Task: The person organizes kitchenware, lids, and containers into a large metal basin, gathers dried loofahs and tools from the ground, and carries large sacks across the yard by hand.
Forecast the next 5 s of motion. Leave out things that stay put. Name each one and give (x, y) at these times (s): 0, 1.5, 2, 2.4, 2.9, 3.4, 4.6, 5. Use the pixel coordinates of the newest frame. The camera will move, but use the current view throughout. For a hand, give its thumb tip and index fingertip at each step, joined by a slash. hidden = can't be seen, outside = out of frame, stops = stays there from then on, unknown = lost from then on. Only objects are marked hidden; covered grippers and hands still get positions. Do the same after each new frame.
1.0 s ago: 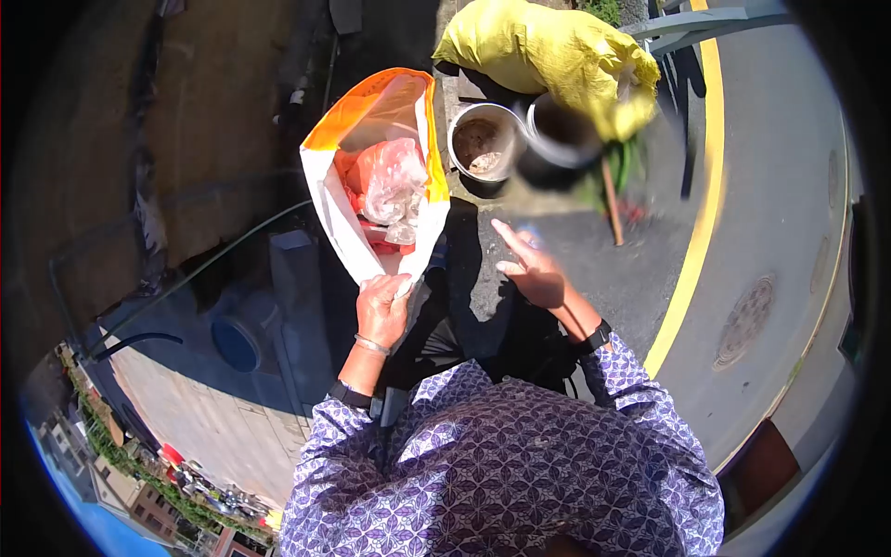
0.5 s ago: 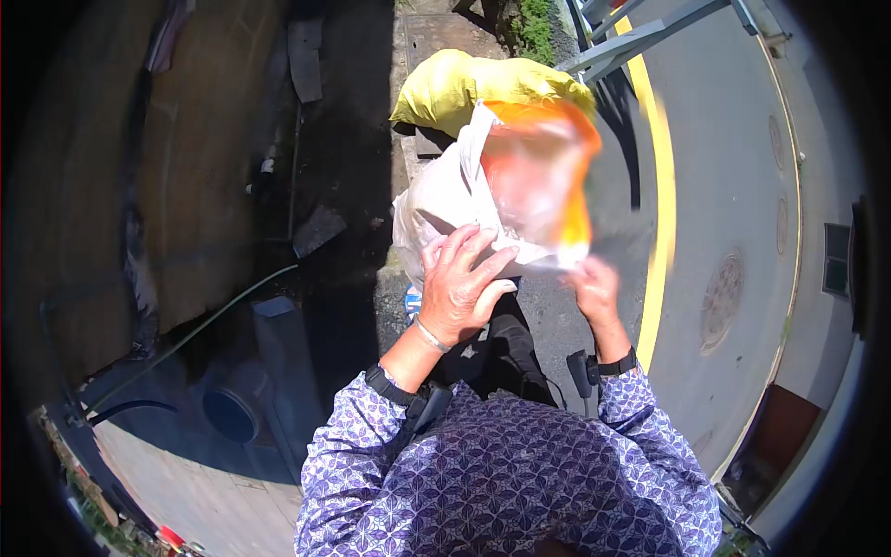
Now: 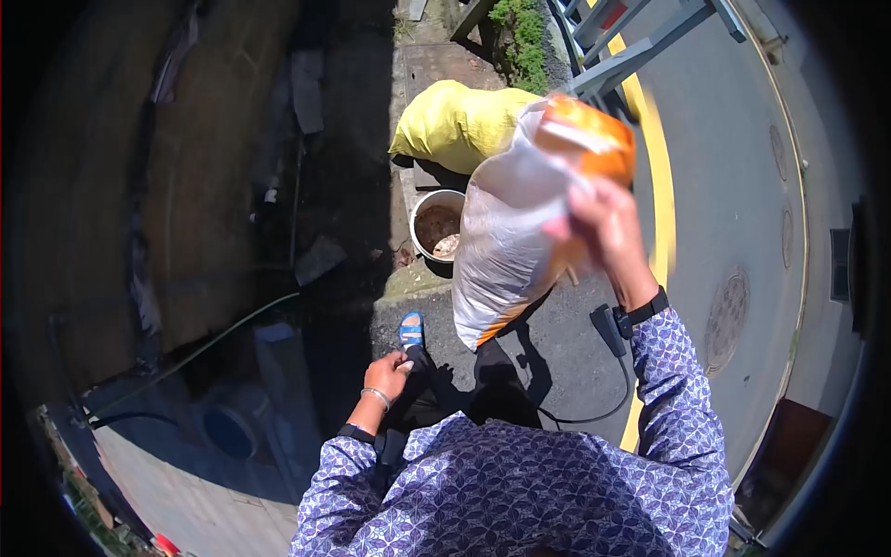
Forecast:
white and orange sack: (526, 216) (487, 50) stops
left hand: (409, 364)/(404, 358) (397, 431)/(399, 432) (393, 452)/(395, 453) (391, 442)/(392, 442) (487, 488)/(484, 486) (446, 511)/(441, 508) outside (191, 523)/(192, 522)
right hand: (578, 189)/(575, 196) (581, 319)/(581, 318) (541, 302)/(541, 296) (561, 317)/(561, 314) (482, 306)/(482, 300) (374, 416)/(372, 414) (201, 477)/(203, 475) (158, 462)/(161, 461)

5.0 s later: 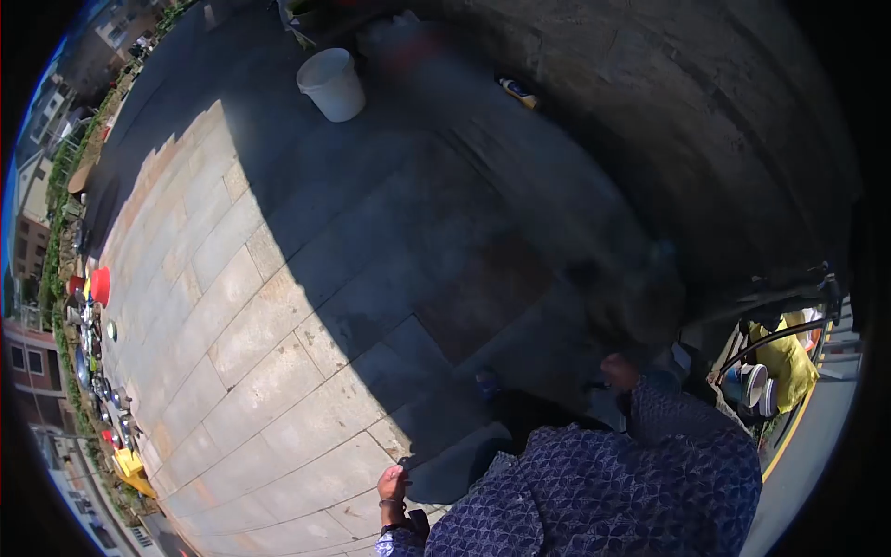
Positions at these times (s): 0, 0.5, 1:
left hand: (400, 470)/(401, 468) (318, 358)/(320, 363) (272, 182)/(276, 187)
right hand: (599, 369)/(598, 370) (502, 229)/(504, 234) (452, 136)/(452, 142)

